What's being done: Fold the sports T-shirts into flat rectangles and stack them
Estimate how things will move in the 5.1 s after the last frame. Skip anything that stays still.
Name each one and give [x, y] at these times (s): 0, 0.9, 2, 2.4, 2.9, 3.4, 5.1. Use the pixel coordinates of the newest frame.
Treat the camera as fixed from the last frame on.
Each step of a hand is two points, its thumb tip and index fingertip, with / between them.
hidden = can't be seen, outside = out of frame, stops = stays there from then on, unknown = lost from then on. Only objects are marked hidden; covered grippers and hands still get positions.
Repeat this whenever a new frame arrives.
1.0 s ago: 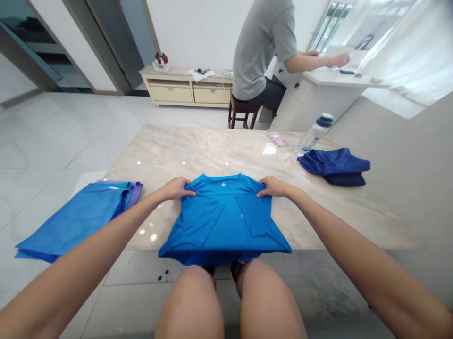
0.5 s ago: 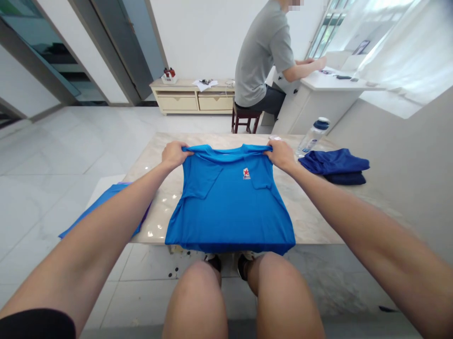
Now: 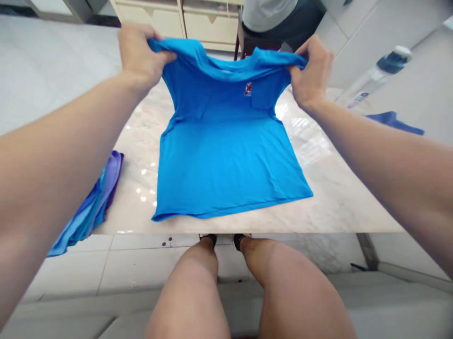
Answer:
bright azure T-shirt with white calligraphy: [230, 137] [229, 168] [231, 167] [223, 164] [227, 173] [241, 192] [217, 195]
left hand: [183, 58]/[168, 55] [196, 194]/[195, 186] [242, 213]/[244, 210] [259, 206]/[261, 201] [299, 193]/[295, 184] [328, 242]/[329, 239] [179, 206]/[182, 216]
right hand: [294, 65]/[292, 59] [274, 185]/[271, 177] [292, 180]/[296, 180] [295, 177]/[298, 180] [297, 181]/[295, 188] [314, 171]/[311, 177] [213, 139]/[213, 145]

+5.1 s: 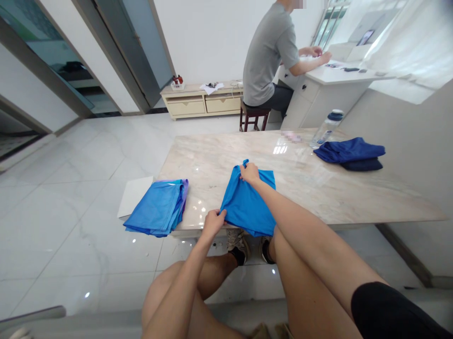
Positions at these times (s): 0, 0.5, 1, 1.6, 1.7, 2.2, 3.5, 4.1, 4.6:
bright azure T-shirt with white calligraphy: [247, 203] [248, 201] [250, 199] [252, 199] [255, 197] [261, 167] [269, 197] [269, 199] [281, 193]
left hand: [224, 210]/[227, 217] [217, 209]/[216, 215] [228, 188]/[223, 189] [243, 188]/[235, 190] [242, 184]/[234, 188] [238, 164]/[231, 164] [249, 197]/[247, 194] [255, 201]/[253, 204] [254, 191]/[250, 194]
right hand: [240, 166]/[240, 171] [257, 171]/[257, 175] [266, 191]/[273, 192] [264, 197]/[274, 197] [267, 194]/[276, 193] [290, 154]/[288, 157] [280, 181]/[279, 181] [273, 180]/[275, 176] [303, 185]/[306, 187]

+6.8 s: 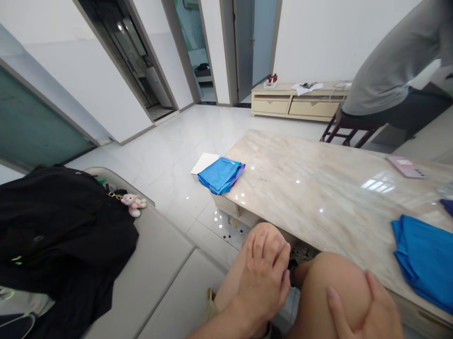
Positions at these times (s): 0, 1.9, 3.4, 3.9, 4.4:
blue gradient Yantai Marathon T-shirt: [219, 174] [224, 173] [344, 168] [322, 178] [349, 209]
left hand: [288, 272]/[290, 245] [220, 178]/[220, 179] [277, 141]/[271, 141] [253, 117]/[251, 117] [308, 175]/[290, 152]
right hand: [329, 284]/[365, 264] [290, 266]/[281, 268] outside outside outside

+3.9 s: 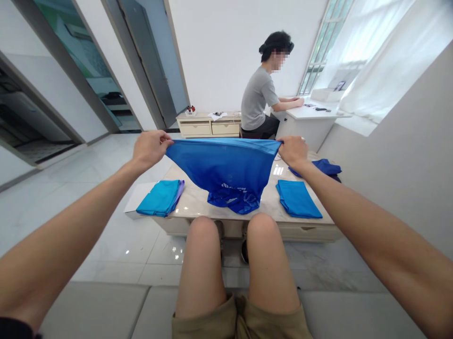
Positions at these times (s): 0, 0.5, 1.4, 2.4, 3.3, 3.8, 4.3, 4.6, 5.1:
blue gradient Yantai Marathon T-shirt: [228, 171] [239, 183] [242, 219] [265, 250] [231, 215] [230, 207] [231, 190] [233, 192] [237, 196]
left hand: [173, 143]/[173, 143] [212, 171]/[199, 160] [246, 200]/[245, 203] [245, 188]/[241, 154] [211, 156]/[202, 157] [192, 185]/[181, 179] [184, 157]/[181, 165] [181, 158]/[174, 168] [161, 152]/[155, 163]
right hand: [281, 144]/[276, 141] [260, 123]/[255, 119] [240, 167]/[225, 161] [246, 162]/[239, 166] [252, 183]/[246, 184] [263, 146]/[261, 153] [275, 135]/[274, 144] [284, 141]/[282, 149] [294, 142]/[297, 152]

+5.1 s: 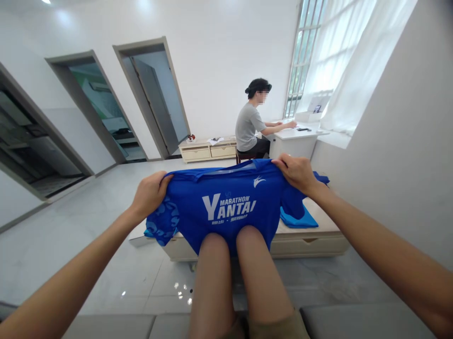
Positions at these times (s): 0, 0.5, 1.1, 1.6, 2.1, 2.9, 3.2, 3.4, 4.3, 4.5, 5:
blue gradient Yantai Marathon T-shirt: [230, 205] [226, 198] [233, 211] [233, 213] [233, 216] [235, 228] [236, 228] [236, 226] [233, 221] [233, 222] [234, 225]
left hand: [172, 178]/[168, 186] [191, 172]/[190, 174] [215, 215]/[214, 208] [214, 223]/[212, 215] [210, 238]/[209, 232] [214, 216]/[212, 221] [215, 217]/[213, 221] [215, 217]/[214, 221] [214, 217]/[214, 221] [213, 217]/[213, 221] [195, 215]/[190, 215]
right hand: [271, 162]/[277, 169] [246, 160]/[252, 164] [241, 207]/[243, 200] [244, 209]/[246, 202] [259, 236]/[256, 225] [272, 202]/[274, 199] [273, 196]/[276, 198] [277, 194]/[279, 195] [248, 205]/[247, 199] [246, 214]/[246, 206] [248, 214]/[247, 207]

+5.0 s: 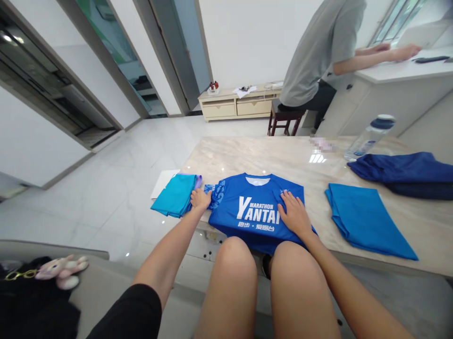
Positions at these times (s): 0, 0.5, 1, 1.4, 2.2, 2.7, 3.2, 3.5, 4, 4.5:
blue gradient Yantai Marathon T-shirt: [256, 211] [257, 210] [260, 210] [260, 212] [255, 196] [250, 178] [249, 181] [250, 182] [249, 183] [246, 181]
left hand: [209, 191]/[203, 190] [215, 182]/[213, 183] [236, 188]/[235, 183] [234, 183]/[229, 181] [223, 146]/[221, 146] [217, 158]/[218, 157] [207, 184]/[211, 183] [209, 192]/[213, 195] [242, 199]/[245, 201] [294, 210]/[293, 202]
right hand: [279, 204]/[279, 192] [281, 203]/[278, 194] [287, 194]/[283, 190] [285, 192]/[292, 187] [291, 143]/[291, 144] [290, 161]/[286, 160] [294, 197]/[289, 197] [296, 208]/[291, 210] [290, 195]/[287, 195] [305, 193]/[301, 195]

